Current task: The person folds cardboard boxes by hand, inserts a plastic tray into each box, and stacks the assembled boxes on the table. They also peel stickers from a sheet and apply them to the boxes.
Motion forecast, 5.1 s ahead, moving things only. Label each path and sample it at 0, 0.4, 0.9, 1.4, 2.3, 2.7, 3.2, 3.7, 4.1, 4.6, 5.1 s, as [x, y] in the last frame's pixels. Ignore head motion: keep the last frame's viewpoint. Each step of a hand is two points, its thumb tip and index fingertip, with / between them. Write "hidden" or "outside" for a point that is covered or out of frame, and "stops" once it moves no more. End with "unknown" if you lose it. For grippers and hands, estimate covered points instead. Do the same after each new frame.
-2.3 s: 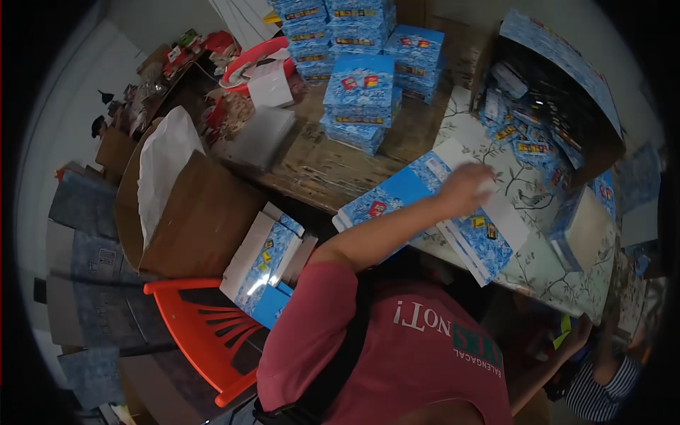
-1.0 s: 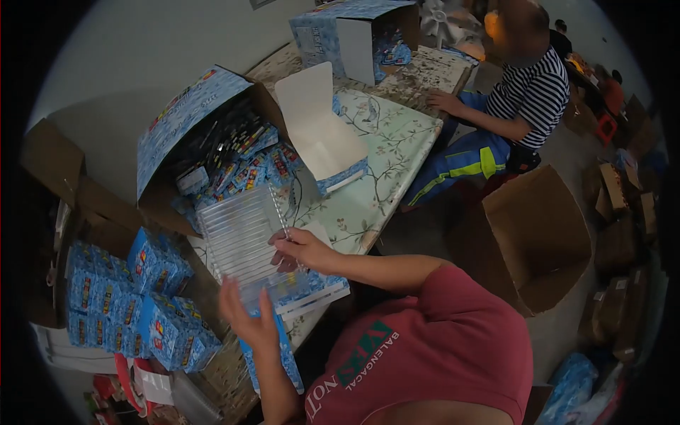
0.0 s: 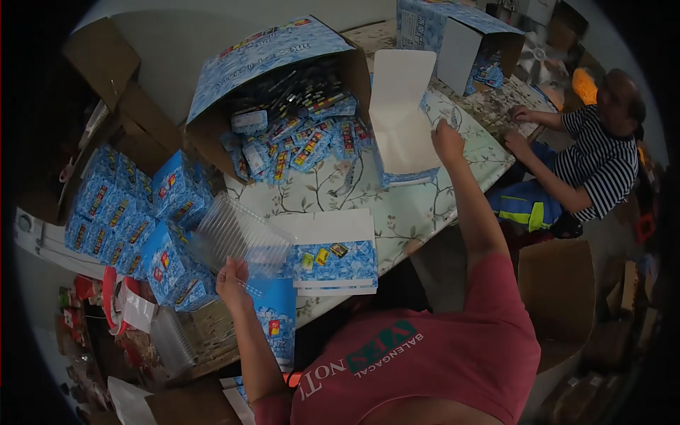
blue printed cardboard box: [406, 143] [446, 129] [456, 130] [469, 128] stops
blue printed cardboard box: [313, 260] [313, 260] [313, 260] [283, 272] [251, 256] [288, 247] [212, 225] [286, 233] [284, 229] [288, 241] [292, 226]
bunch of clear ribbed plastic trays: [239, 239] [244, 257] [180, 350] [208, 322] stops
left hand: [227, 259]/[233, 263] [229, 275]/[235, 274] [169, 368]/[170, 364] [182, 309]/[175, 306] [218, 268]/[212, 261] [277, 266]/[274, 250] [181, 268]/[159, 251] [295, 233]/[290, 240] [223, 223]/[216, 212] [261, 250]/[258, 238] [229, 249]/[229, 237]
right hand: [435, 128]/[444, 127] [474, 131]/[478, 124] [460, 130]/[463, 116] [317, 233]/[315, 220] [261, 239]/[268, 240] [333, 231]/[336, 233] [308, 215]/[300, 201] [317, 268]/[307, 245] [306, 261]/[299, 245] [285, 241]/[275, 233] [300, 222]/[301, 192]

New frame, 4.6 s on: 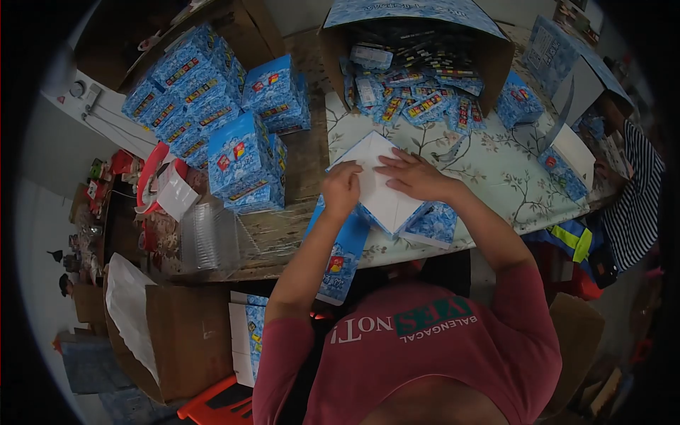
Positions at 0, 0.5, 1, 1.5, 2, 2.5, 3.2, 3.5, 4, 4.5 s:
blue printed cardboard box: [380, 183] [394, 170] [407, 151] [407, 151] [407, 151] [407, 151] [407, 151] [395, 150] [420, 170] [425, 166]
bunch of clear ribbed plastic trays: [250, 234] [250, 234] [250, 234] [250, 234] [250, 234] [250, 234] [204, 249] [227, 224] [374, 182] [323, 175]
clear ribbed plastic tray: hidden hidden hidden hidden hidden hidden [205, 246] [227, 222] [414, 179] [430, 174]
black pouch with strap: hidden hidden [318, 350] [290, 381] [228, 353] [230, 333] stops
left hand: [358, 179]/[359, 166] [345, 160]/[340, 150] [293, 360]/[308, 330] outside/[156, 422] [135, 368]/[147, 350] [245, 354]/[253, 352] [185, 266]/[185, 269] [222, 248]/[223, 242] [378, 192]/[370, 206] [307, 179]/[293, 178]
right hand: [392, 180]/[381, 168] [420, 168]/[427, 142] [505, 206]/[504, 200] [424, 183]/[422, 179] [418, 186]/[417, 184] [422, 192]/[420, 188] [462, 140]/[467, 132] [412, 172]/[409, 161] [448, 174]/[444, 170] [464, 158]/[471, 156]

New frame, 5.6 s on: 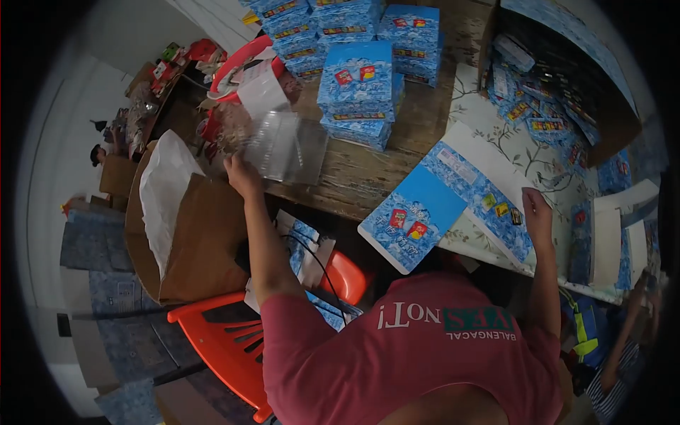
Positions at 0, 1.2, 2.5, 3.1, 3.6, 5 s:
blue printed cardboard box: [465, 191] [493, 163] [520, 175] [497, 172] [485, 182] [517, 168]
bunch of clear ribbed plastic trays: [266, 147] [297, 149] [297, 149] [297, 149] [297, 149] [282, 152]
left hand: [241, 160]/[237, 148] [499, 147]/[516, 134] [528, 187]/[511, 185] [477, 112]/[480, 99] [464, 166]/[471, 157] [266, 159]/[257, 159]
right hand: [526, 197]/[525, 189] [527, 174]/[522, 172] [521, 239]/[543, 219] [500, 210]/[501, 198] [500, 178]/[490, 160] [543, 201]/[539, 197]

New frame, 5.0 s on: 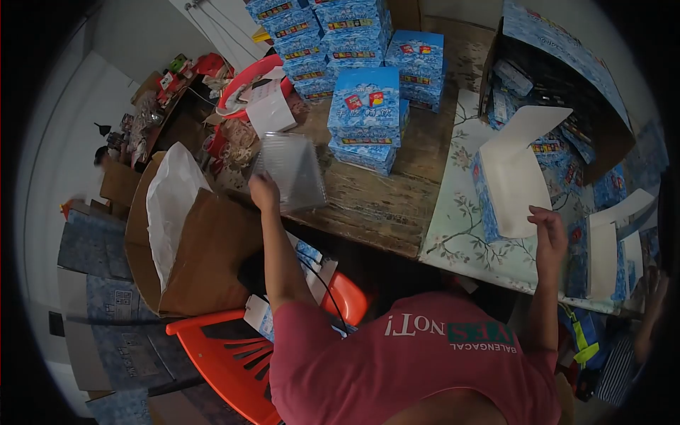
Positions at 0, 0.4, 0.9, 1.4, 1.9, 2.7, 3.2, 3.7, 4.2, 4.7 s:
blue printed cardboard box: [512, 191] [512, 191] [512, 191] [515, 195] [614, 293] [626, 247] [619, 253] stops
bunch of clear ribbed plastic trays: [289, 172] [401, 199] [418, 213] [287, 185] [313, 177] [316, 183] stops
clear ribbed plastic tray: [291, 170] [413, 191] [560, 168] [515, 207] [620, 294] hidden hidden hidden hidden hidden
black pouch with strap: [255, 273] [255, 273] [255, 273] [255, 273] [255, 273] [255, 273] [255, 273] [262, 272] [286, 385] outside
left hand: [273, 179]/[265, 178] [387, 212]/[384, 210] [393, 213]/[393, 220] [274, 193]/[277, 198] [345, 160]/[338, 146] [342, 119]/[325, 111] [253, 287]/[243, 294] [246, 284]/[251, 282] outside/[179, 415] outside
right hand: [541, 220]/[537, 217] [474, 200]/[477, 191] [557, 186]/[563, 188] [544, 197]/[550, 199] [637, 299]/[639, 294] [636, 258]/[639, 252] [530, 191]/[526, 180] [396, 237]/[393, 234] [425, 222]/[421, 216] [429, 218]/[423, 214]

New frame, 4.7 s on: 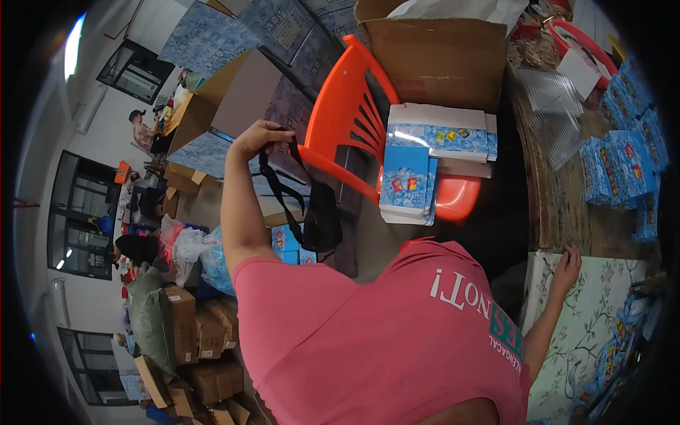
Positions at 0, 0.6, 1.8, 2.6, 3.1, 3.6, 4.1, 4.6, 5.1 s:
blue printed cardboard box: [430, 143] [430, 143] [432, 146] [458, 112] [575, 289] [567, 293] [567, 298] [581, 303] [633, 286]
stack of flat blue box blanks: hidden hidden [434, 152] [454, 119] [582, 295] [570, 310] stops
black pouch with strap: [322, 218] [307, 173] [318, 176] hidden hidden hidden hidden hidden hidden
left hand: [291, 135]/[287, 143] [310, 133]/[302, 140] [408, 136]/[388, 132] [410, 70]/[412, 66] [592, 240]/[597, 232] [580, 241]/[587, 227] [580, 250]/[590, 245] [601, 253]/[604, 249] unknown
right hand: [568, 253]/[569, 248] [568, 253]/[570, 248] [574, 259]/[575, 255] [583, 256]/[583, 249] [569, 377]/[570, 379] [590, 287]/[587, 292] [595, 294]/[593, 288] [600, 311]/[601, 310] [624, 330]/[619, 327]

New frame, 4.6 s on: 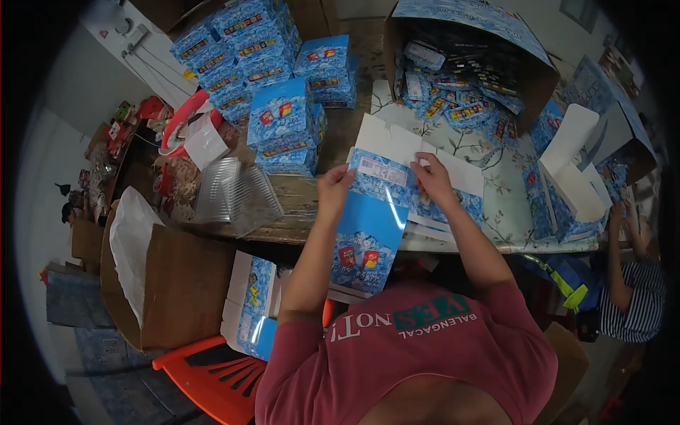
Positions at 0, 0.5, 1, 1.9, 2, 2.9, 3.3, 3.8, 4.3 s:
blue printed cardboard box: [406, 183] [380, 140] [446, 115] [414, 165] [417, 161] [404, 180] [466, 126] [453, 172] [509, 138]
stack of flat blue box blanks: [420, 218] [420, 218] [420, 218] [420, 218] [420, 218] [420, 218] [420, 218] [420, 218] [397, 202]
left hand: [355, 173]/[352, 166] [348, 135]/[358, 111] [392, 169]/[378, 138] [413, 132]/[414, 128] [383, 104]/[381, 94] [370, 169]/[346, 154] [371, 157]/[378, 118] [377, 169]/[376, 162] [360, 186]/[346, 172]
right hand: [412, 163]/[411, 159] [426, 143]/[423, 151] [468, 166]/[465, 155] [425, 214]/[431, 187] [421, 209]/[422, 187] [416, 169]/[413, 152] [496, 166]/[505, 142] [487, 170]/[492, 155] [524, 130]/[527, 115]

